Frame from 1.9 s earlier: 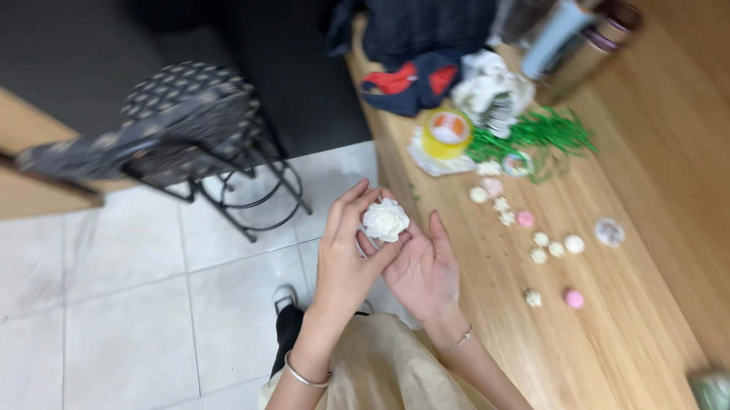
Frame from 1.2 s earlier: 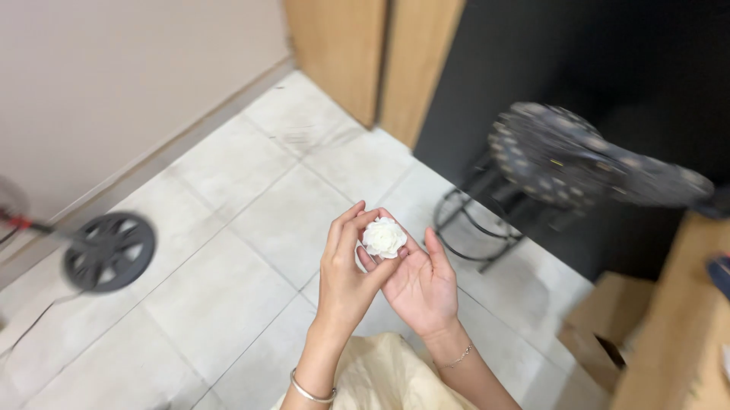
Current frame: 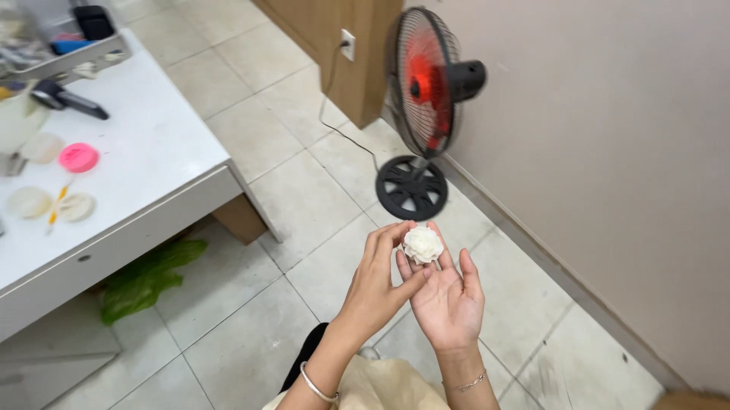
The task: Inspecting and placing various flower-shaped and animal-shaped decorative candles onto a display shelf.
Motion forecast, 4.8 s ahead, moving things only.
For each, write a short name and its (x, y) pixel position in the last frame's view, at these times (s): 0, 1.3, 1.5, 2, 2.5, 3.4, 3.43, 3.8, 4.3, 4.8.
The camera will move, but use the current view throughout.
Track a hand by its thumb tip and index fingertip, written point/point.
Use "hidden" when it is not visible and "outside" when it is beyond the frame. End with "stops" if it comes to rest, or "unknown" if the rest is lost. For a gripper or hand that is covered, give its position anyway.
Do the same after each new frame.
white flower-shaped candle: (422, 245) outside outside outside outside outside outside outside outside outside
left hand: (428, 270)/(408, 223) outside outside outside outside outside outside outside outside outside
right hand: (465, 250)/(429, 223) outside outside outside outside outside outside outside outside outside

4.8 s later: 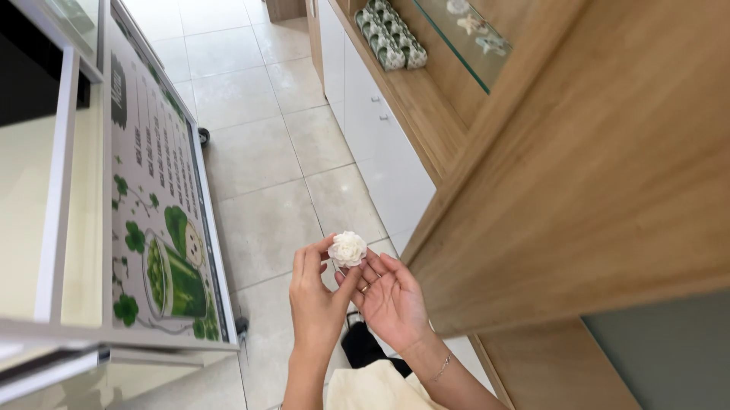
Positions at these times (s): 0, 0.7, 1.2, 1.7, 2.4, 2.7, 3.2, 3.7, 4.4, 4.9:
white flower-shaped candle: (347, 249) (320, 75) (325, 44) (335, 18) outside outside outside outside outside hidden
left hand: (357, 266)/(335, 239) (318, 61)/(306, 39) (319, 29)/(314, 5) (321, 7)/outside outside outside outside outside (279, 8)/(288, 10) (237, 49)/(252, 54)
right hand: (387, 256)/(356, 245) (345, 67)/(325, 65) (341, 39)/(337, 34) (321, 7)/outside outside outside outside outside (285, 6)/(297, 3) (221, 81)/(231, 85)

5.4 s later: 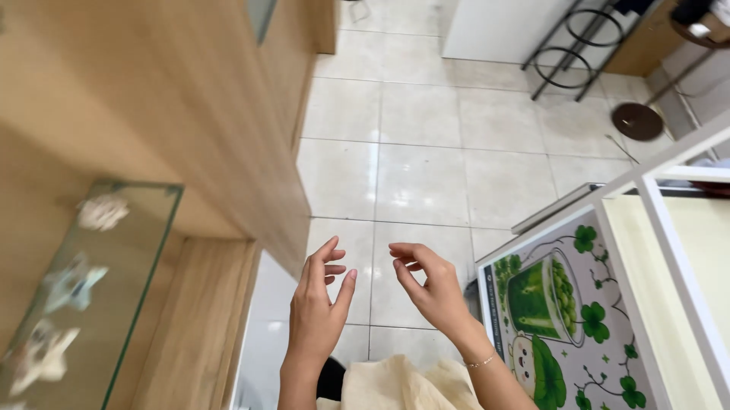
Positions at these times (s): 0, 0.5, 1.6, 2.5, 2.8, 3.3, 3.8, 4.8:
left hand: (352, 275)/(336, 241) (388, 180)/(381, 147) (400, 51)/(395, 34) outside outside outside outside outside
right hand: (396, 263)/(392, 246) (426, 182)/(428, 168) (428, 49)/(429, 40) outside outside outside outside outside

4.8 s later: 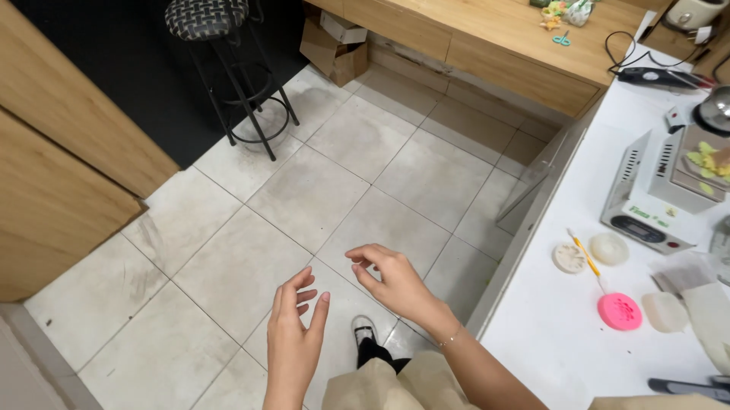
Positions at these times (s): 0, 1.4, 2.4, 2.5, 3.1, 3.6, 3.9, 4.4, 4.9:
left hand: (327, 293)/(311, 268) (320, 13)/(324, 4) outside outside outside outside outside outside outside
right hand: (355, 264)/(349, 254) (342, 9)/(343, 8) outside outside outside outside outside outside outside

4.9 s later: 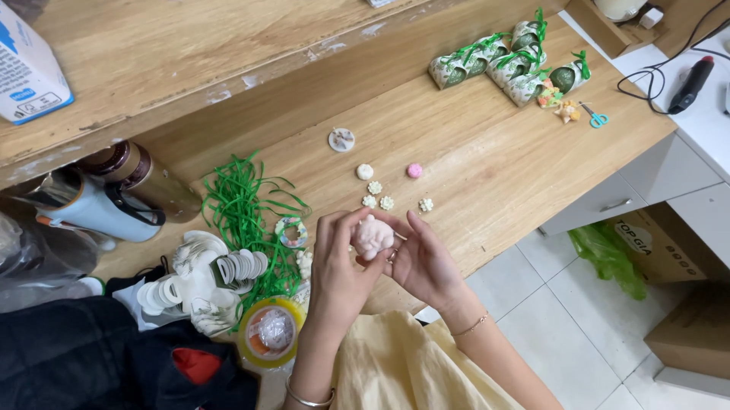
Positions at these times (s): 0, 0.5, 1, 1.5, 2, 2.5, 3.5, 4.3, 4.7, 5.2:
pale pink animal-shaped candle: (372, 236) (381, 238) (377, 238) (380, 225) (379, 224) (384, 217) (391, 207) (369, 201) (348, 196) (380, 218)
left hand: (385, 251)/(363, 206) (367, 219)/(366, 210) (364, 212)/(361, 210) (397, 252)/(364, 197) (392, 244)/(361, 197) (388, 233)/(353, 190) (396, 230)/(370, 197) (372, 220)/(356, 189) (328, 207)/(344, 184) (372, 237)/(375, 206)
right hand: (409, 215)/(368, 215) (403, 226)/(376, 218) (396, 222)/(369, 223) (403, 208)/(366, 204) (405, 203)/(370, 193) (412, 205)/(368, 200) (400, 212)/(405, 184) (396, 227)/(385, 194) (398, 239)/(410, 195) (423, 230)/(415, 196)

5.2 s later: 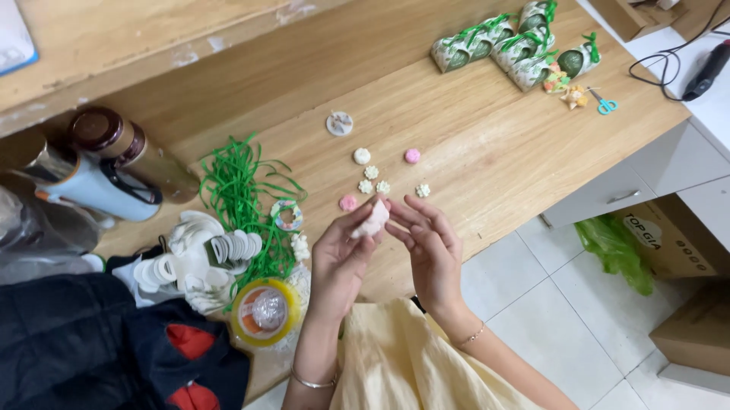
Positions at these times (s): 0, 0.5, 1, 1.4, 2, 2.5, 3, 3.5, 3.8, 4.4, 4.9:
pale pink animal-shaped candle: (372, 220) (424, 266) (570, 304) outside outside outside outside outside outside outside outside
left hand: (367, 238)/(370, 207) (431, 280)/(429, 256) (566, 288)/(574, 303) outside outside outside outside outside outside outside outside
right hand: (419, 230)/(410, 196) (465, 263)/(436, 235) (625, 340)/(583, 296) outside outside outside outside outside outside outside outside

